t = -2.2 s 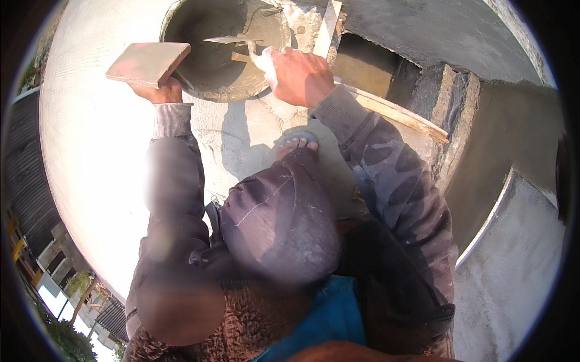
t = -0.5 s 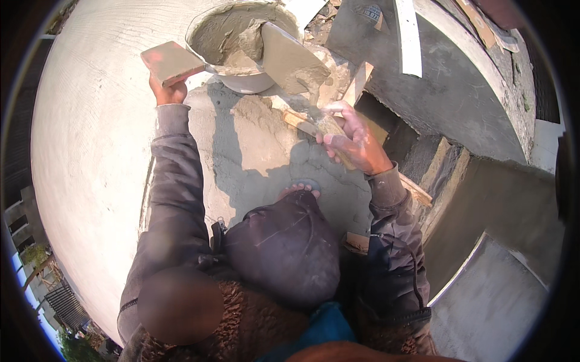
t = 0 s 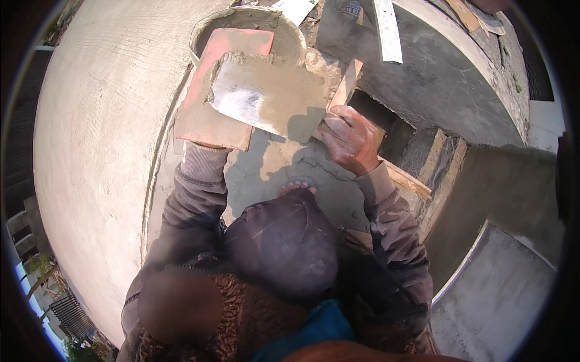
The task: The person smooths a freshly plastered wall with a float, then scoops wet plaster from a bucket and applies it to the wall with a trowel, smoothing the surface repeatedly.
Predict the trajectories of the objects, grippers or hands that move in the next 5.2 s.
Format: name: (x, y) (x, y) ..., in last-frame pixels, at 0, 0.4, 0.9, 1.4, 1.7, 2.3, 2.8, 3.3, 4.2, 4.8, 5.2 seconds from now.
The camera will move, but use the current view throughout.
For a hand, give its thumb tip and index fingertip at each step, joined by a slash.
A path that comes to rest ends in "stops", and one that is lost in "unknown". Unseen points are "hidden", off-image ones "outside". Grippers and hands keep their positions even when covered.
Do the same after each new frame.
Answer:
red rectangular plastering float: (217, 86) (240, 83) (271, 88) (395, 110) (382, 117) (363, 128) (363, 128) (366, 130) (363, 130) stops
steel trowel with wooden handle: (276, 101) (329, 92) (379, 158) (433, 180) (446, 189) (453, 173) (470, 178) (459, 169) (461, 168) (469, 178) (462, 167)
left hand: (255, 75)/(247, 44) (276, 70)/(268, 39) (297, 95)/(291, 63) (396, 144)/(399, 128) (387, 140)/(388, 129) (362, 124)/(375, 132) (368, 134)/(376, 134) (373, 153)/(376, 131) (370, 148)/(373, 136) (366, 139)/(372, 131) (364, 137)/(371, 131)
right hand: (323, 132)/(321, 117) (361, 165)/(350, 145) (389, 201)/(386, 194) (410, 217)/(403, 219) (421, 213)/(426, 216) (440, 178)/(445, 183) (457, 183)/(459, 189) (445, 176)/(449, 181) (447, 179)/(453, 183) (455, 184)/(459, 189) (447, 175)/(450, 182)

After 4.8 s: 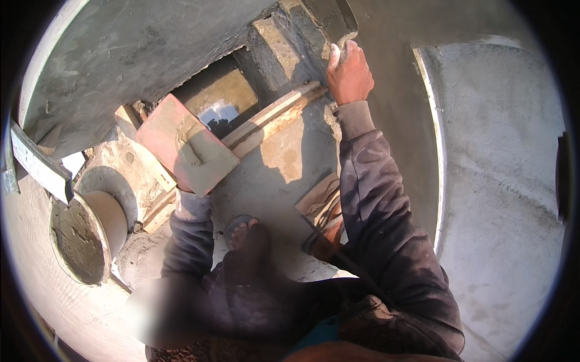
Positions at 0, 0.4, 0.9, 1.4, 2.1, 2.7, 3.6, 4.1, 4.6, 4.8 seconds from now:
red rectangular plastering float: (187, 145) (186, 147) (186, 147) (185, 148) hidden hidden (190, 138) (161, 109) (185, 118) (188, 127)
steel trowel with wooden handle: (339, 23) (320, 21) (337, 11) (323, 21) outside (327, 26) (248, 153) (261, 115) (323, 80) (333, 67)
left hand: (201, 147)/(198, 128) (197, 148)/(198, 130) (210, 149)/(202, 134) (209, 155)/(200, 138) unknown
right hand: (332, 48)/(344, 45) (316, 47)/(328, 47) (333, 37)/(345, 36) (321, 54)/(332, 49) (344, 27)/(356, 26) (324, 57)/(334, 54) (301, 169)/(302, 186) (293, 194)/(286, 184) (327, 129)/(343, 121) (334, 100)/(346, 96)

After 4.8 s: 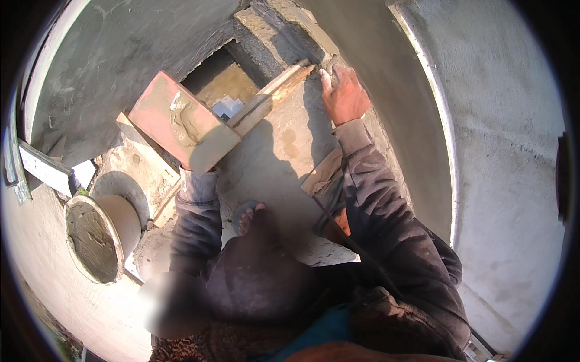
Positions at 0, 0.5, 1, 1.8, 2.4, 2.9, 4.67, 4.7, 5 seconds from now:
red rectangular plastering float: (184, 122) (180, 133) hidden hidden hidden hidden (158, 116) (157, 117) (165, 127)
steel trowel with wooden handle: (317, 43) (319, 20) (318, 16) (318, 21) (320, 23) (335, 15) (260, 77) (269, 70) (336, 28)
left hand: (211, 121)/(207, 100) (181, 136)/(173, 117) unknown
right hand: (323, 75)/(336, 69) (320, 48)/(330, 46) (319, 47)/(330, 45) (319, 53)/(329, 50) (320, 55)/(331, 51) (333, 39)/(345, 38) (295, 146)/(298, 137) (297, 140)/(304, 130) (328, 66)/(343, 63)

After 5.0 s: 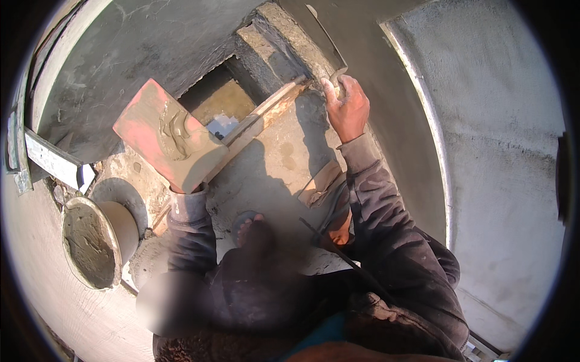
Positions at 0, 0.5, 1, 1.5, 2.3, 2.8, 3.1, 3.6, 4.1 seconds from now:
red rectangular plastering float: (169, 135) (172, 141) (173, 142) (174, 143) (177, 146) (175, 150) (185, 139) (195, 141) (147, 133)
steel trowel with wooden handle: (332, 47) (356, 36) (355, 26) (354, 10) outside (338, 10) outside (254, 137) (278, 98)
left hand: (183, 136)/(157, 118) (200, 143)/(176, 119) (200, 143)/(174, 119) (201, 144)/(173, 122) (202, 134)/(196, 125) (195, 133)/(189, 127) (199, 136)/(191, 123) (198, 139)/(197, 109) (145, 154)/(138, 141)
right hand: (324, 82)/(339, 79) (340, 65)/(350, 66) (344, 55)/(356, 53) (345, 37)/(356, 41) outside/(357, 3) (346, 39)/(360, 45) (363, 1)/(374, 12) (304, 146)/(304, 169) (319, 150)/(330, 135)

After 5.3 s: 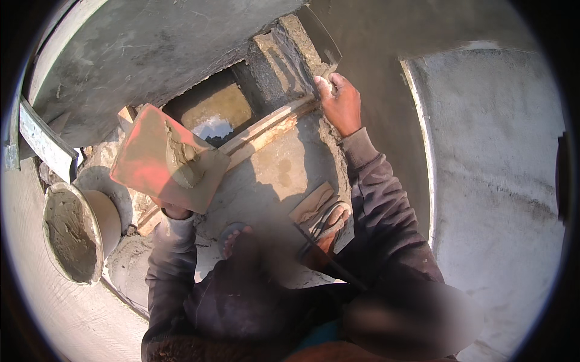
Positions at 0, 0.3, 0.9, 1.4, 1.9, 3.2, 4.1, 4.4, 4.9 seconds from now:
red rectangular plastering float: (169, 159) (163, 166) (165, 164) (166, 167) (159, 170) (167, 178) (162, 146) (173, 161) (161, 169)
steel trowel with wooden handle: (324, 43) (325, 31) (336, 23) (351, 12) (330, 26) outside (269, 127) (261, 125) (350, 24)
left hand: (189, 172)/(189, 156) (203, 178)/(190, 159) (193, 178)/(183, 160) (203, 176)/(183, 167) (199, 173)/(181, 166) (157, 188)/(165, 159) (147, 156)/(150, 129) (168, 161)/(162, 128) (172, 179)/(159, 160)
right hand: (318, 79)/(328, 84) (320, 58)/(329, 59) (330, 46)/(339, 49) (344, 36)/(350, 43) (327, 52)/(337, 56) (360, 23)/(362, 33) (330, 172)/(341, 156) (323, 164)/(337, 155) (348, 60)/(359, 66)

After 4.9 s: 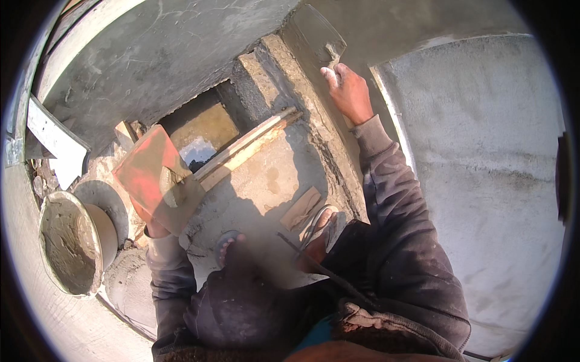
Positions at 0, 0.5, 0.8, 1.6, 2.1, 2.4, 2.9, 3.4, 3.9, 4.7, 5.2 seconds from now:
red rectangular plastering float: (159, 179) (160, 182) (163, 183) (166, 187) (168, 189) (169, 189) (168, 191) (173, 185) (208, 165) (241, 135) (137, 79)
steel trowel with wooden handle: (324, 40) (334, 16) (343, 9) (323, 22) (339, 10) outside (320, 26) (371, 2) (238, 175) (264, 136) (371, 96)
left hand: (169, 188)/(156, 171) (192, 198)/(175, 180) (195, 199)/(176, 180) (163, 190)/(175, 174) (172, 194)/(182, 176) (174, 194)/(185, 175) (151, 196)/(162, 176) (157, 184)/(175, 168) (203, 169)/(208, 149) (232, 133)/(218, 101) (102, 100)/(83, 76)
right hand: (323, 72)/(333, 76) (334, 40)/(342, 46) (344, 31)/(349, 37) (320, 48)/(327, 50) (334, 37)/(340, 41) (354, 24)/(358, 30) (319, 50)/(327, 54) (366, 34)/(359, 46) (289, 179)/(301, 199) (348, 145)/(347, 166) (415, 140)/(416, 126)

